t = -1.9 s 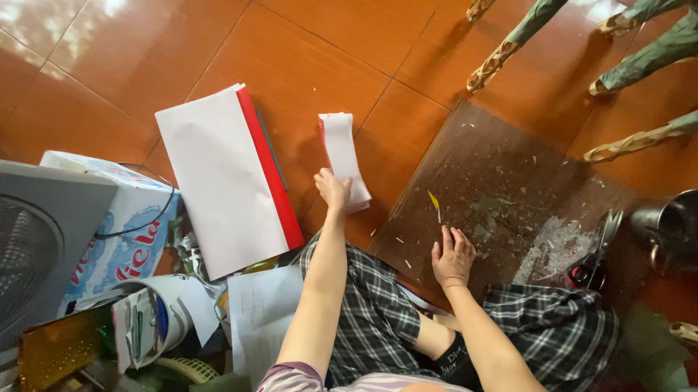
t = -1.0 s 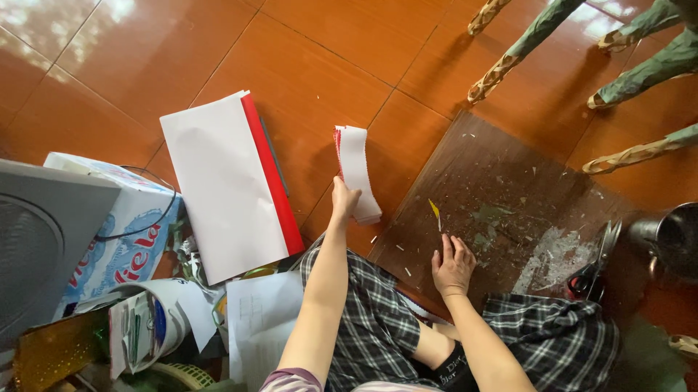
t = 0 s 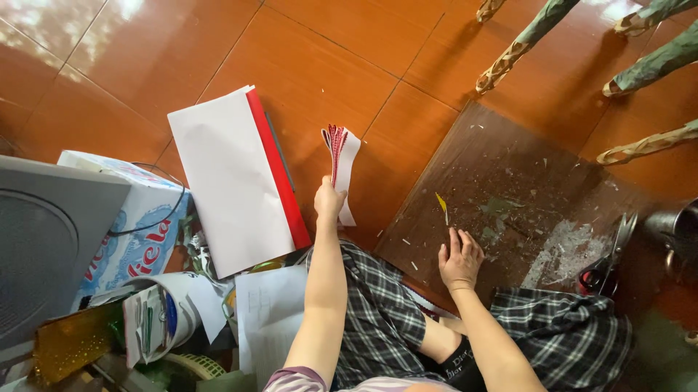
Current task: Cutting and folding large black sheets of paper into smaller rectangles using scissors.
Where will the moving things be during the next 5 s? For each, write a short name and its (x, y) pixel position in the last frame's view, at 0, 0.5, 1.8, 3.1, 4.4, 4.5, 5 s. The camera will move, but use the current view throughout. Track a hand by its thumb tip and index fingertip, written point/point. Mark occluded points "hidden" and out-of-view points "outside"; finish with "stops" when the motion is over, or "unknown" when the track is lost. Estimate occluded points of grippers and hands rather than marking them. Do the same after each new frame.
bundle of folded white and red paper strips: (340, 169) (349, 167) (455, 240) (463, 248) (467, 289) (520, 327) outside
left hand: (346, 192)/(332, 179) (343, 188)/(345, 180) (431, 234)/(433, 205) (446, 260)/(443, 224) (407, 227)/(429, 224) (405, 228)/(421, 228) (432, 245)/(437, 245)
right hand: (442, 244)/(449, 227) (441, 244)/(449, 226) (453, 250)/(442, 279) (450, 236)/(459, 235) (467, 306)/(464, 278) (491, 304)/(486, 289) outside

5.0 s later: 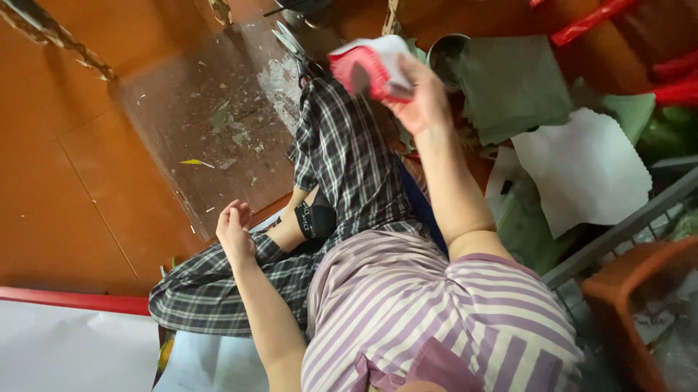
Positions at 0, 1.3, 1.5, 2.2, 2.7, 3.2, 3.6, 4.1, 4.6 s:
bundle of folded white and red paper strips: (373, 68) (490, 54) (488, 55) hidden hidden hidden hidden hidden hidden
stack of large white and red paper sheets: (74, 343) (74, 343) (74, 343) (74, 343) (74, 343) (92, 346) (63, 364) (42, 386) (77, 358)
left hand: (231, 209)/(236, 202) (263, 199)/(260, 203) (263, 199)/(260, 202) (149, 285)/(132, 284) (172, 382)/outside (147, 367)/(142, 379) outside outside outside
right hand: (403, 54)/(383, 45) (474, 70)/(460, 67) (436, 88)/(432, 86) (238, 173)/(234, 172) (235, 171)/(238, 171) (236, 162)/(237, 162) (233, 168)/(236, 169) (242, 165)/(245, 167) (244, 166)/(246, 166)

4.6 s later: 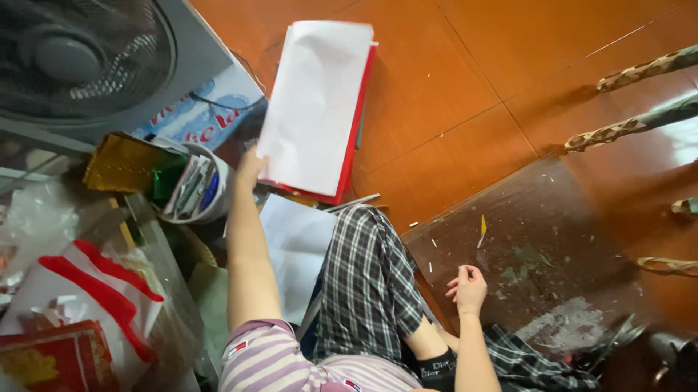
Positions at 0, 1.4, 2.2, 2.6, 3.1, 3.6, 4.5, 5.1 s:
stack of large white and red paper sheets: (317, 109) (328, 116) (310, 42) stops
large black paper sheets: (361, 126) (361, 126) (361, 126) (361, 126) (361, 126) (364, 87) (402, 121) outside
left hand: (273, 155)/(266, 145) (294, 157)/(291, 142) (308, 148)/(307, 146) (365, 165)/(361, 146) (353, 149)/(358, 134) (353, 140)/(358, 130) (346, 168)/(353, 167) (444, 157)/(465, 153)
right hand: (464, 267)/(461, 267) (461, 265)/(458, 265) (464, 264)/(461, 264) (458, 263)/(455, 263) (453, 266)/(447, 268) (454, 264)/(449, 264) (460, 253)/(455, 252) (492, 246)/(459, 234)

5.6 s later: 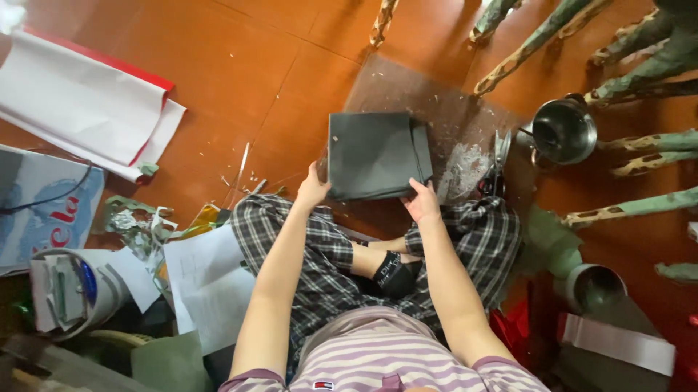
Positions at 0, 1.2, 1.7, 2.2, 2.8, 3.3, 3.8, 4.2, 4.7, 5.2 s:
large black paper sheets: (376, 155) (378, 154) (372, 150) (358, 148) (358, 151) (357, 152) (366, 153) (326, 141) (318, 136) (309, 138)
left hand: (331, 184)/(316, 163) (325, 185)/(315, 190) (358, 182)/(351, 164) (356, 187)/(357, 174) (362, 193)/(360, 176) (352, 184)/(352, 169) (319, 158)/(321, 158) (283, 157)/(278, 153) (288, 157)/(283, 148) (268, 143)/(277, 146)
right hand: (410, 173)/(422, 168) (402, 169)/(414, 165) (386, 175)/(397, 159) (379, 178)/(383, 163) (380, 181)/(386, 165) (391, 169)/(388, 169) (399, 178)/(402, 174) (387, 174)/(385, 181) (375, 190)/(376, 196) (375, 180)/(366, 214)

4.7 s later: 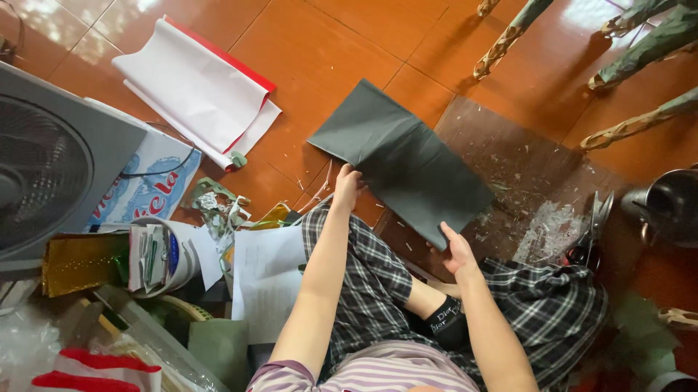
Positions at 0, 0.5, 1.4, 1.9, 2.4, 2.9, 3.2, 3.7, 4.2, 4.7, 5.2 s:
large black paper sheets: (400, 161) (394, 162) (421, 128) (418, 126) (413, 127) (415, 130) (413, 133) (413, 138) (420, 133) (370, 127) (359, 133)
left hand: (361, 171)/(357, 162) (346, 155)/(353, 158) (343, 158)/(343, 154) (369, 169)/(358, 159) (399, 201)/(388, 193) (400, 195)/(381, 192) (396, 193)/(378, 182) (404, 202)/(391, 195) (349, 158)/(345, 124) (239, 144)/(228, 122) (245, 131)/(219, 97)
right hand: (441, 222)/(440, 229) (446, 215)/(427, 246) (497, 160)/(489, 150) (452, 197)/(470, 175) (460, 190)/(470, 175) (472, 191)/(472, 171) (469, 187)/(476, 174) (473, 185)/(475, 174) (536, 114)/(535, 112) (488, 208)/(491, 214) (458, 219)/(465, 224)

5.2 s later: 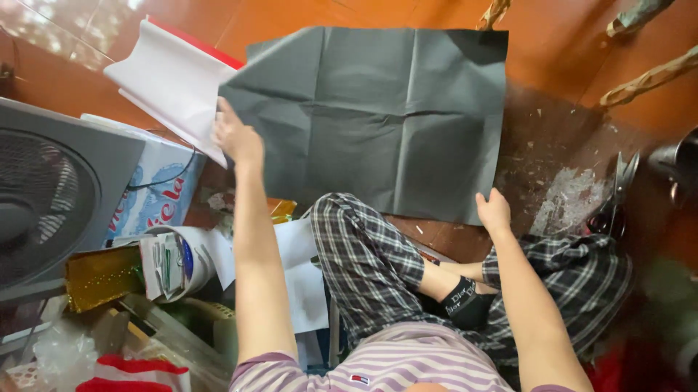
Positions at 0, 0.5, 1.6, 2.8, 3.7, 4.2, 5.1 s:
large black paper sheets: (362, 118) (357, 121) (355, 132) (353, 120) (353, 116) (352, 115) (374, 123)
left hand: (250, 130)/(218, 99) (438, 198)/(441, 186) (462, 192)/(462, 190) (467, 175)/(460, 169) (459, 169)/(459, 170) (446, 167)/(439, 158) (478, 211)/(487, 197)
right hand: (476, 196)/(485, 200) (475, 194)/(484, 196) (453, 230)/(458, 244) (451, 227)/(456, 236) (455, 207)/(467, 184) (449, 200)/(457, 186) (471, 183)/(475, 173)

